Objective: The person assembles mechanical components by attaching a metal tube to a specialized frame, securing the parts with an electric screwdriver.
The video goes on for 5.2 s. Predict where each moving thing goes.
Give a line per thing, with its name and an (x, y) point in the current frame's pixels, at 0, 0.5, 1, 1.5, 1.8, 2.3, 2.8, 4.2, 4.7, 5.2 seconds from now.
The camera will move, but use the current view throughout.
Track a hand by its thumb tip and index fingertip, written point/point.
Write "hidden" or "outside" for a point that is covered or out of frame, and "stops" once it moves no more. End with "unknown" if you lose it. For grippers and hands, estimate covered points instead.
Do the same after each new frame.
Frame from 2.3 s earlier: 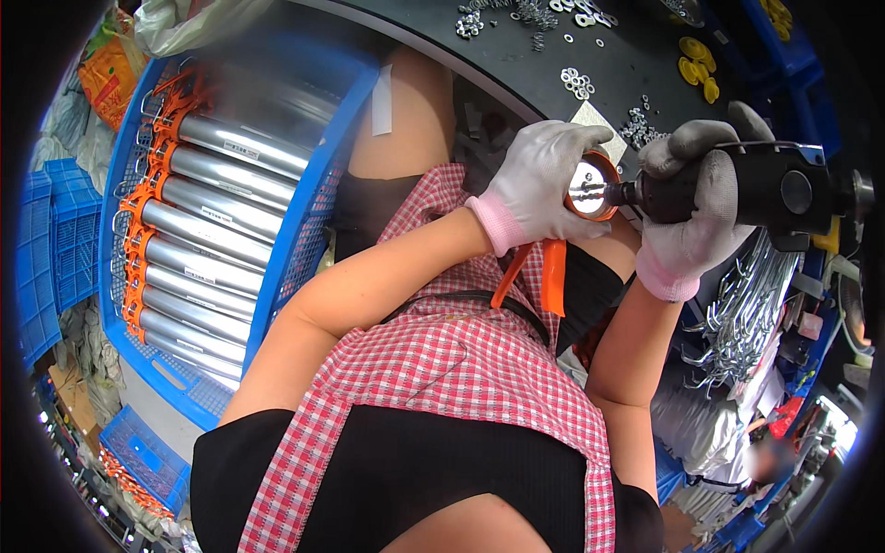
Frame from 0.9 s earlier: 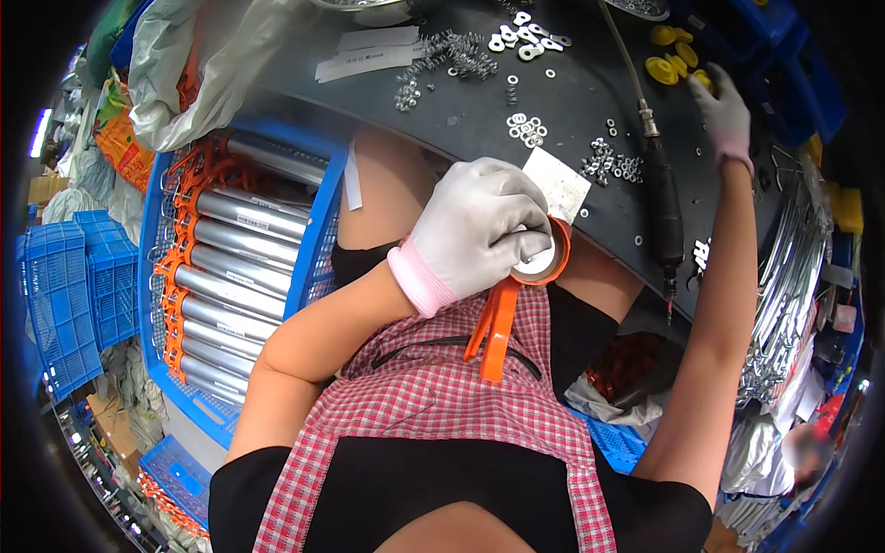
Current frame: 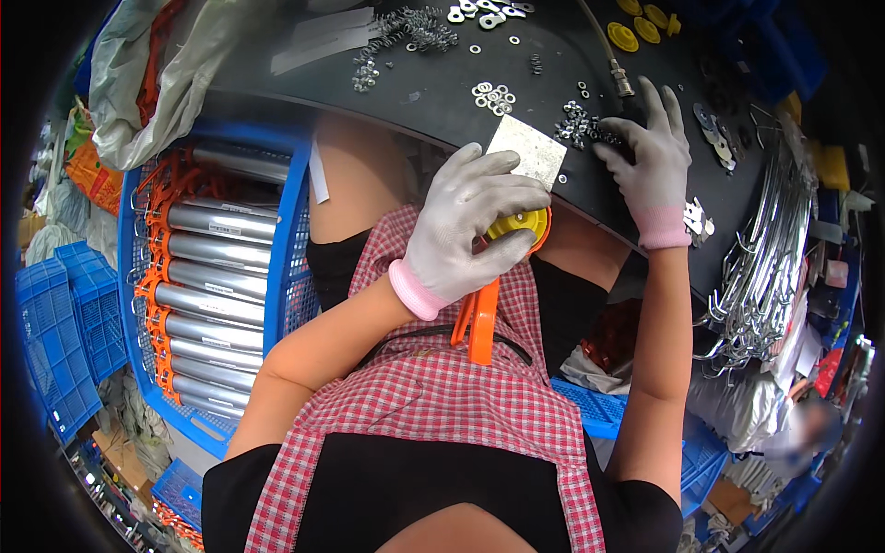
orange caulking gun frame with rod: (491, 283) (495, 280) (496, 279) (502, 265) (500, 269) (547, 360) (691, 543) (623, 439) (628, 487) (570, 308)
yellow plunger disc: (519, 224) (520, 219) (522, 213) (528, 213) (520, 215) (593, 283) hidden (733, 499) (704, 541) (739, 445)
left hand: (518, 243)/(535, 204) (515, 245)/(528, 175) (528, 247)/(530, 157) (524, 254)/(512, 125) (518, 253)/(510, 137) (608, 341)/(621, 258) (649, 534)/(713, 522) (602, 316)/(573, 353) (626, 386)/(584, 375) (554, 245)/(544, 289)
right hand: (613, 145)/(617, 121) (606, 138)/(608, 127) (557, 242)/(547, 221) (546, 231)/(552, 191) (544, 237)/(536, 203) (546, 373)/(548, 352) (692, 439)/(715, 491) (735, 496)/(745, 508) (719, 551)/(711, 535) (543, 518)/(560, 517)

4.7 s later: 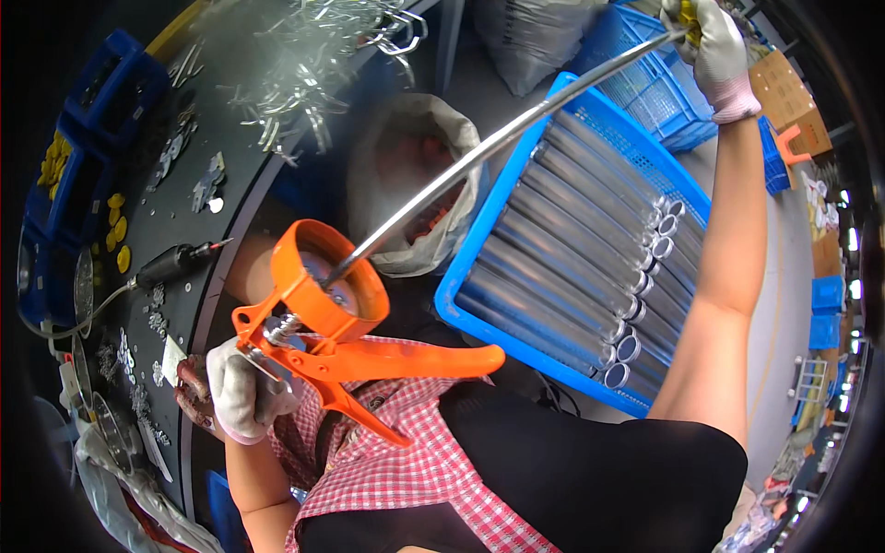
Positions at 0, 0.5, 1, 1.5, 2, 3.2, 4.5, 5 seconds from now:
orange caulking gun frame with rod: (318, 346) (274, 325) (243, 398) (244, 471) (189, 445) outside (266, 548) (260, 548)
yellow plunger disc: (686, 19) outside outside hidden hidden hidden hidden hidden
silver metal tube: hidden hidden outside outside (134, 197) (141, 510) (219, 411) (235, 416)
orange end cap: hidden hidden hidden hidden hidden hidden (223, 243) (237, 255)
left hand: (215, 354)/(276, 348) (210, 357)/(234, 370) (205, 443)/(249, 453) (243, 522)/(276, 506) (187, 483)/(223, 480) outside (262, 524)/(221, 506) (260, 526)/(227, 497)
right hand: outside/(674, 6) (674, 262)/(676, 237) (770, 43)/(761, 29) outside (92, 101)/(84, 141) (422, 218)/(420, 209) (242, 297)/(210, 225) (287, 276)/(187, 279)

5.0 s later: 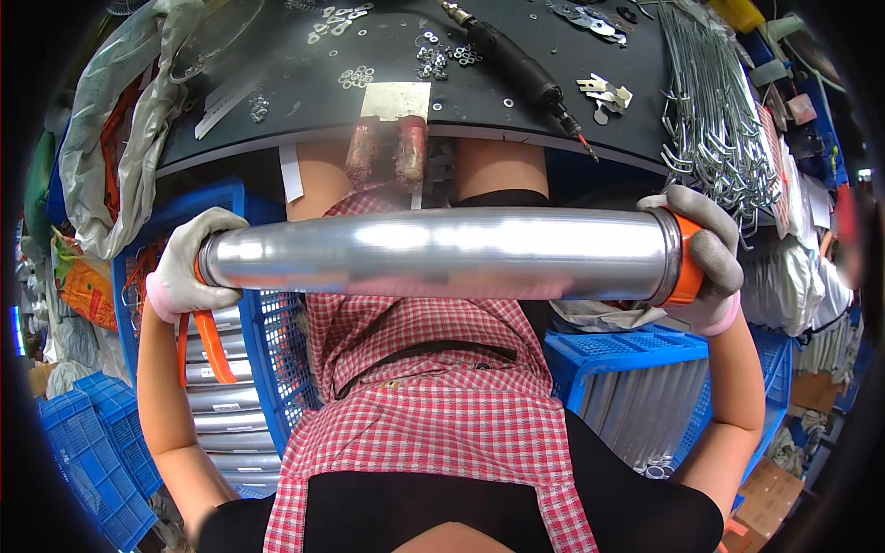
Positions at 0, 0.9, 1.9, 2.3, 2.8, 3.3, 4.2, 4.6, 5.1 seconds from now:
orange caulking gun frame with rod: (198, 307) (230, 340) (231, 318) (275, 284) (266, 276) (238, 224) (295, 258) (291, 258) (259, 258)
silver metal tube: (442, 253) (444, 269) (447, 262) (414, 244) (396, 235) (357, 228) (423, 257) (424, 258) (376, 281)
orange end cap: (683, 257) (655, 246) (661, 259) (725, 262) (686, 259) (652, 226) hidden hidden hidden
white printed label: hidden hidden hidden hidden hidden hidden (223, 110) (208, 89) (248, 132)
white label backing strip: hidden hidden hidden hidden hidden hidden (223, 110) (208, 89) (248, 132)
left hand: (231, 294)/(237, 232) (261, 320)/(255, 257) (268, 303)/(271, 243) (284, 282)/(290, 211) (278, 276)/(277, 207) (246, 253)/(219, 220) (212, 125)/(207, 118) (189, 111)/(192, 102) (337, 240)/(341, 235)
right hand: (628, 271)/(694, 237) (657, 291)/(631, 204) (650, 247)/(656, 169) (712, 273)/(712, 169) (645, 227)/(652, 153) (617, 242)/(606, 168) (563, 256)/(543, 221) (562, 250)/(540, 213) (385, 246)/(351, 154)

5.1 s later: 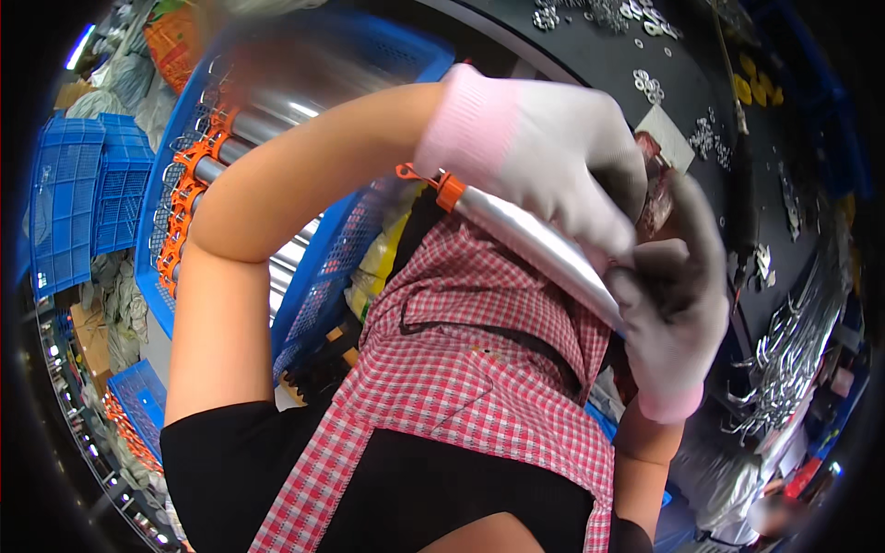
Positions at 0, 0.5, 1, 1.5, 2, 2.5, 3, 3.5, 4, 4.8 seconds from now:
orange caulking gun frame with rod: (442, 187) (442, 187) (442, 187) (442, 187) (442, 187) (442, 187) (442, 187) (449, 171) (454, 161) (467, 164)
silver metal tube: (542, 252) (542, 252) (542, 252) (542, 252) (542, 252) (542, 252) (542, 252) (542, 252) (584, 278) (588, 269)
white printed label: (541, 37) (613, 276) (609, 267) (599, 262) (607, 254) (616, 252) (617, 253) (648, 318) (584, 321) (598, 307)
white label backing strip: (545, 44) (615, 275) (611, 265) (601, 260) (608, 251) (616, 248) (617, 249) (597, 168) (588, 195) (588, 195)
left hand: (595, 241)/(582, 228) (636, 256)/(600, 274) (599, 270)/(595, 283) (583, 283)/(594, 267) (600, 256)/(608, 270) (632, 234)/(616, 261) (635, 248)/(623, 264) (566, 193)/(577, 158) (534, 276)/(580, 242) (530, 313)/(577, 296)
right hand: (608, 273)/(666, 191) (587, 287)/(648, 244) (598, 279)/(616, 270) (598, 270)/(621, 260) (597, 261)/(620, 251) (613, 270)/(627, 260) (612, 270)/(625, 257) (670, 335)/(687, 335) (606, 334)/(616, 325) (619, 326)/(627, 317)

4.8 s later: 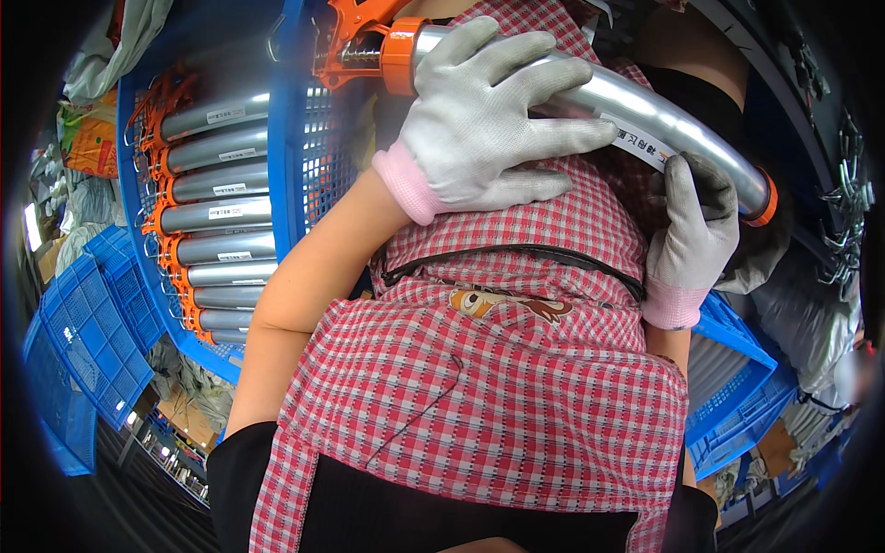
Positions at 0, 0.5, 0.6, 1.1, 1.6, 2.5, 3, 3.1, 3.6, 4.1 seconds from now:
orange caulking gun frame with rod: (362, 41) (360, 42) (359, 42) (372, 37) (362, 25) (150, 90) (161, 83) (163, 82) (118, 107) hidden
silver metal tube: (602, 97) (603, 97) (606, 97) (611, 94) (551, 52) (244, 44) (261, 40) (266, 39) (221, 46) (221, 46)
orange end cap: (765, 200) (763, 199) (764, 198) (768, 195) (644, 96) (349, 28) (358, 29) (363, 31) (259, 41) hidden
left hand: (549, 181)/(601, 135) (552, 143)/(590, 109) (560, 155)/(606, 118) (566, 155)/(609, 116) (550, 143)/(558, 111) (203, 38)/(209, 67) (209, 40)/(214, 65) (219, 38)/(222, 64) unknown
right hand: (676, 161)/(683, 147) (673, 156)/(687, 145) (672, 156)/(686, 145) (674, 148)/(694, 146) (597, 115)/(589, 53) outside (341, 41)/(315, 39) (336, 52)/(309, 48) (444, 61)/(406, 54) (636, 102)/(613, 78)

